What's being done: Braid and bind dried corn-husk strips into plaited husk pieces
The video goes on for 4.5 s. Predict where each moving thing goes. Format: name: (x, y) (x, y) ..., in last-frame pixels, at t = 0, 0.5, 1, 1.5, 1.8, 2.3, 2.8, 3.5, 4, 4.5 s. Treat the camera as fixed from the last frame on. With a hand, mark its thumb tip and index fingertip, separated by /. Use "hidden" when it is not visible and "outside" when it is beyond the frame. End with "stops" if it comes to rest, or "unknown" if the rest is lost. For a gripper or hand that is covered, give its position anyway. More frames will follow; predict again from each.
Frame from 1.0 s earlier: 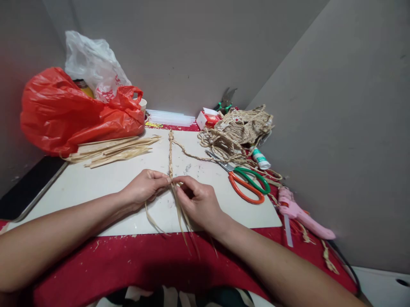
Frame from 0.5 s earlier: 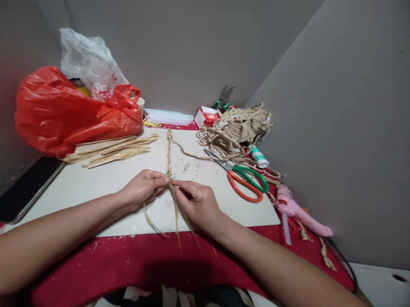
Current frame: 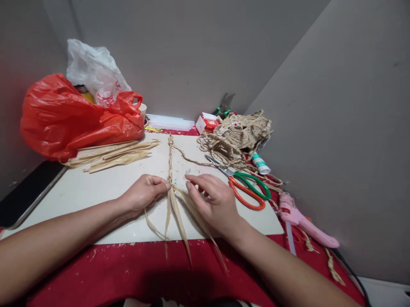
left hand: (174, 184)/(168, 194) (173, 188)/(174, 197) (174, 187)/(172, 203) (177, 190)/(173, 198) (177, 187)/(174, 195) (174, 190)/(177, 194) (173, 191)/(178, 197) (162, 204)/(161, 200) (169, 186)/(167, 191) (172, 190)/(171, 198)
right hand: (185, 188)/(180, 180) (176, 192)/(182, 202) (167, 198)/(167, 213) (166, 202)/(169, 210) (182, 177)/(178, 180) (169, 182)/(174, 196) (171, 188)/(176, 197) (169, 188)/(184, 198) (171, 189)/(171, 196) (171, 192)/(172, 197)

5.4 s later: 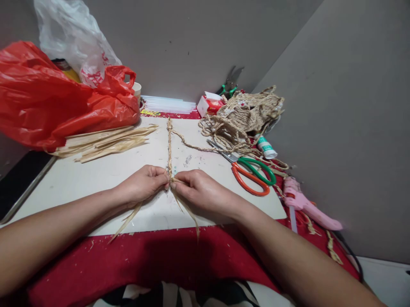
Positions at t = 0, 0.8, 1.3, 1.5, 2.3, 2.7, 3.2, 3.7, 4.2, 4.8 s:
left hand: (173, 179)/(168, 188) (175, 182)/(173, 190) (176, 178)/(168, 188) (176, 180)/(171, 189) (165, 200)/(164, 196) (170, 181)/(166, 188) (170, 182)/(169, 194) (173, 183)/(163, 194) (173, 184)/(168, 196) (175, 186)/(171, 195)
right hand: (175, 184)/(183, 195) (163, 207)/(172, 218) (168, 177)/(174, 193) (167, 177)/(177, 192) (167, 181)/(180, 191) (168, 182)/(174, 191) (169, 184)/(171, 193) (173, 186)/(179, 196) (167, 195)/(173, 209) (167, 285)/(176, 287)

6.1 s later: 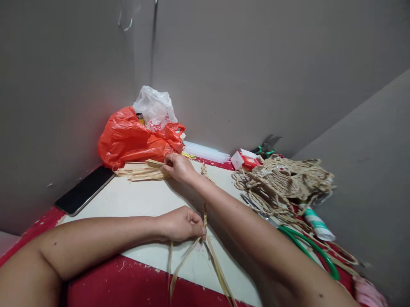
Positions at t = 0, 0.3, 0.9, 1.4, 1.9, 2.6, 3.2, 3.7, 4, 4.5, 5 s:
plaited corn-husk braid: (205, 215) (205, 220) (205, 223) (204, 221) (204, 214) (198, 223) (203, 209) (209, 208) (210, 206) (209, 208) (206, 206)
single corn-husk strip: hidden hidden hidden hidden (167, 193) (163, 199) outside (244, 292) (231, 276) (208, 269) (203, 272)
left hand: (208, 233)/(203, 240) (211, 234)/(203, 241) (208, 236)/(204, 242) (208, 235)/(204, 241) (210, 234)/(204, 240) (198, 236)/(203, 238) (210, 233)/(202, 237) (212, 230)/(208, 233) (213, 228)/(210, 233) (213, 230)/(208, 237) (212, 227)/(206, 235)
right hand: (164, 166)/(165, 166) (159, 164)/(157, 158) (156, 172)/(154, 172) (160, 171)/(152, 159) (158, 160)/(156, 158) (147, 175)/(144, 173) (242, 179)/(233, 178) (224, 225)/(221, 222) (224, 219)/(220, 219) (220, 230)/(215, 226) (210, 234)/(208, 235)

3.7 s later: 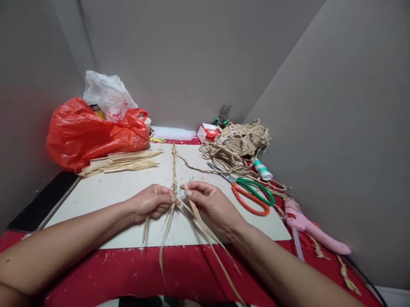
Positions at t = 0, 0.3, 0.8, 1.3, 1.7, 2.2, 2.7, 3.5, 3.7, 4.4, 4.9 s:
plaited corn-husk braid: (175, 183) (176, 182) (175, 184) (173, 182) (172, 184) (169, 184) (169, 184) (170, 187) (171, 187) (168, 183) (167, 184)
single corn-husk strip: (208, 239) (200, 231) (180, 233) (178, 237) (180, 242) (177, 250) (174, 260) (175, 262) (175, 262) (176, 267) (173, 256)
right hand: (186, 193)/(186, 192) (187, 189)/(186, 190) (183, 198)/(181, 196) (179, 205)/(178, 206) (178, 206)/(176, 206) (175, 210)/(176, 211) (174, 214)/(175, 218) (170, 220)/(173, 222) stops

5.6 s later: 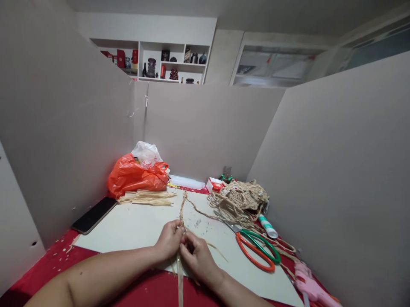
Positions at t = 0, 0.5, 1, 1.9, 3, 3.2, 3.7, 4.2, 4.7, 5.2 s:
single corn-husk strip: (180, 278) (180, 278) (184, 262) (186, 250) (202, 259) (188, 261) (186, 257) stops
right hand: (181, 244)/(183, 249) (184, 236)/(186, 241) (195, 224)/(195, 226) (201, 220)/(202, 221) (199, 219)/(201, 221) (189, 222)/(191, 225) (200, 222)/(198, 223) (186, 225)/(189, 233) (188, 226)/(189, 230) (192, 230)/(190, 221)

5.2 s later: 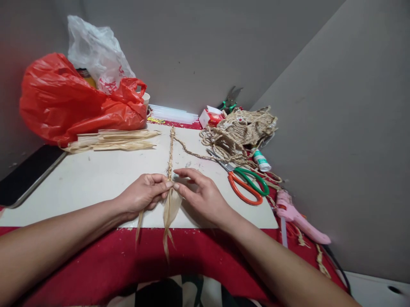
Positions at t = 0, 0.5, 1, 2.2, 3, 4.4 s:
single corn-husk strip: (168, 220) (167, 221) (183, 221) (183, 216) (164, 223) (165, 222)
right hand: (175, 186)/(173, 173) (171, 185)/(167, 187) (176, 187)/(172, 196) (193, 190)/(198, 202) (173, 189)/(178, 184) (174, 189)/(174, 185)

